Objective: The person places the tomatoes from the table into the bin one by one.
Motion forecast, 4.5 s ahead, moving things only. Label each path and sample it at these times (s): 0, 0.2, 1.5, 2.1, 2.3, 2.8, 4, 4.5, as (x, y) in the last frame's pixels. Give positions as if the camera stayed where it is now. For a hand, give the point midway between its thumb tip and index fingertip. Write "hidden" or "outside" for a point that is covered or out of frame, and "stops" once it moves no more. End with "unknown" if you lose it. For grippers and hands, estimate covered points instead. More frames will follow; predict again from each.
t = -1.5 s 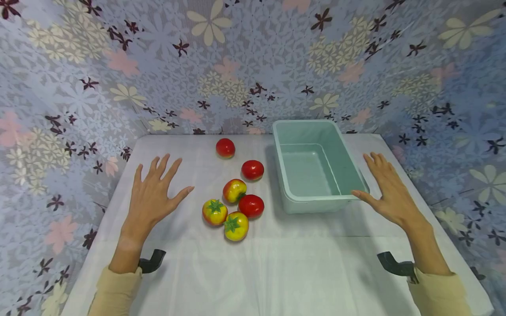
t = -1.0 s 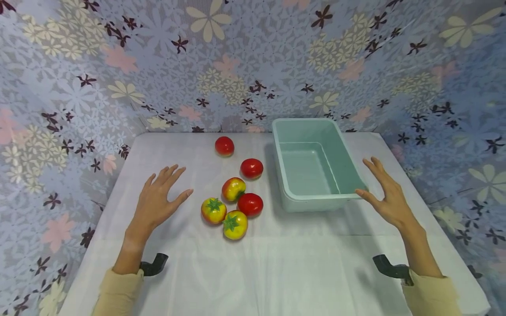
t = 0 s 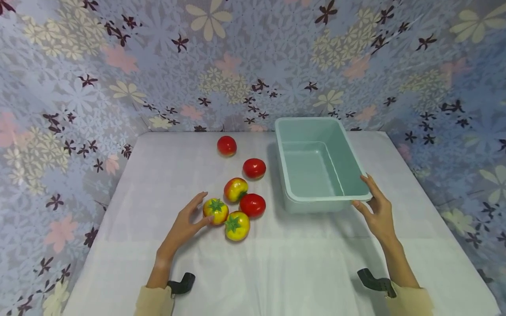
yellow and red tomato: (216, 212) (216, 211) (213, 212) (210, 208) (206, 198) (218, 183) (271, 158) (300, 160)
left hand: (217, 205) (221, 205) (221, 210) (216, 203) (213, 195) (224, 179) (273, 154) (299, 154)

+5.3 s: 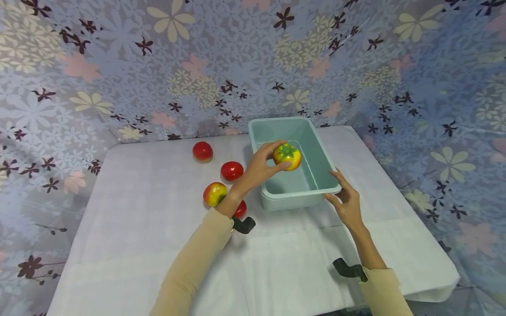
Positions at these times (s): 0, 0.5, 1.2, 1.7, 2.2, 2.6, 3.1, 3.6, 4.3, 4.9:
yellow and red tomato: (287, 157) (290, 160) (290, 181) stops
left hand: (294, 153) (299, 155) (298, 157) (294, 158) (268, 159) (248, 164) (223, 176) (216, 189) (219, 191) (221, 192)

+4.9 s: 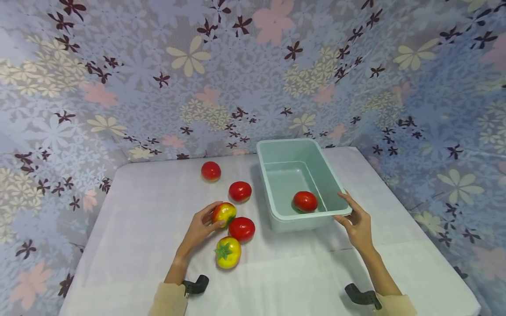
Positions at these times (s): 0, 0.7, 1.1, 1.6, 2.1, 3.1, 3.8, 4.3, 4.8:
yellow and red tomato: (225, 215) (221, 212) (222, 206) (229, 196) (239, 185) (266, 177) (279, 178) (285, 178) (284, 179)
left hand: (230, 211) (226, 208) (225, 202) (232, 192) (241, 181) (267, 172) (281, 174) (287, 175) (288, 176)

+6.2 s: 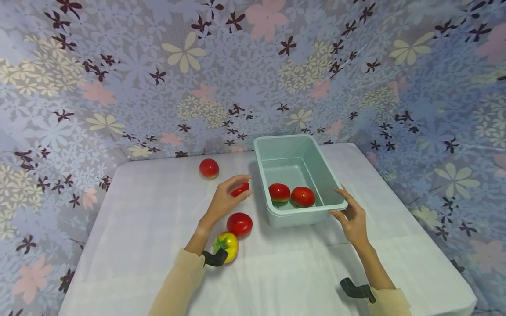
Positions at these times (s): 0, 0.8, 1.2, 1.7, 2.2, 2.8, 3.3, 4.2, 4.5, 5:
yellow and red tomato: (226, 248) (226, 248) (226, 248) (226, 248) (223, 249) (224, 246) (229, 238) (254, 198) (259, 188) (271, 174)
left hand: (257, 184) (233, 211) (231, 225) (232, 232) (229, 238) (230, 236) (236, 228) (255, 190) (261, 181) (273, 167)

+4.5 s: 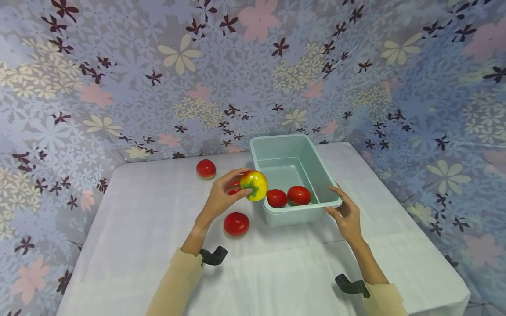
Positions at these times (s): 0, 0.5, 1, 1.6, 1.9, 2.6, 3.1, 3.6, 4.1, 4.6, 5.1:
yellow and red tomato: (254, 186) (266, 172) (270, 172) (270, 173) (282, 188) (292, 203) stops
left hand: (256, 180) (268, 166) (273, 166) (274, 169) (271, 171) (264, 176) (250, 186) (241, 203) (241, 210) (242, 218) (241, 220)

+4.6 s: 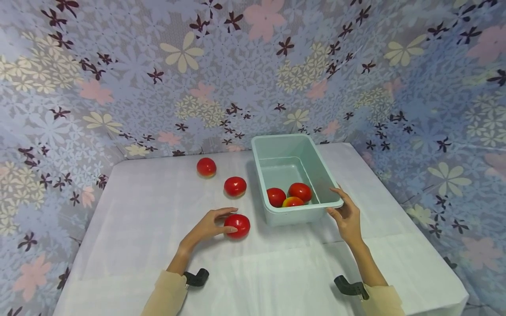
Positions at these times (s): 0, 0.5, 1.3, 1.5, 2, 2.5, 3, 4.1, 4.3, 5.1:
red tomato: (237, 226) (236, 227) (238, 216) (238, 210) (240, 195) (242, 186) (250, 179) (273, 177) (275, 176) (277, 179)
left hand: (243, 218) (242, 220) (242, 210) (242, 205) (242, 190) (245, 181) (252, 174) (274, 172) (277, 172) (281, 175)

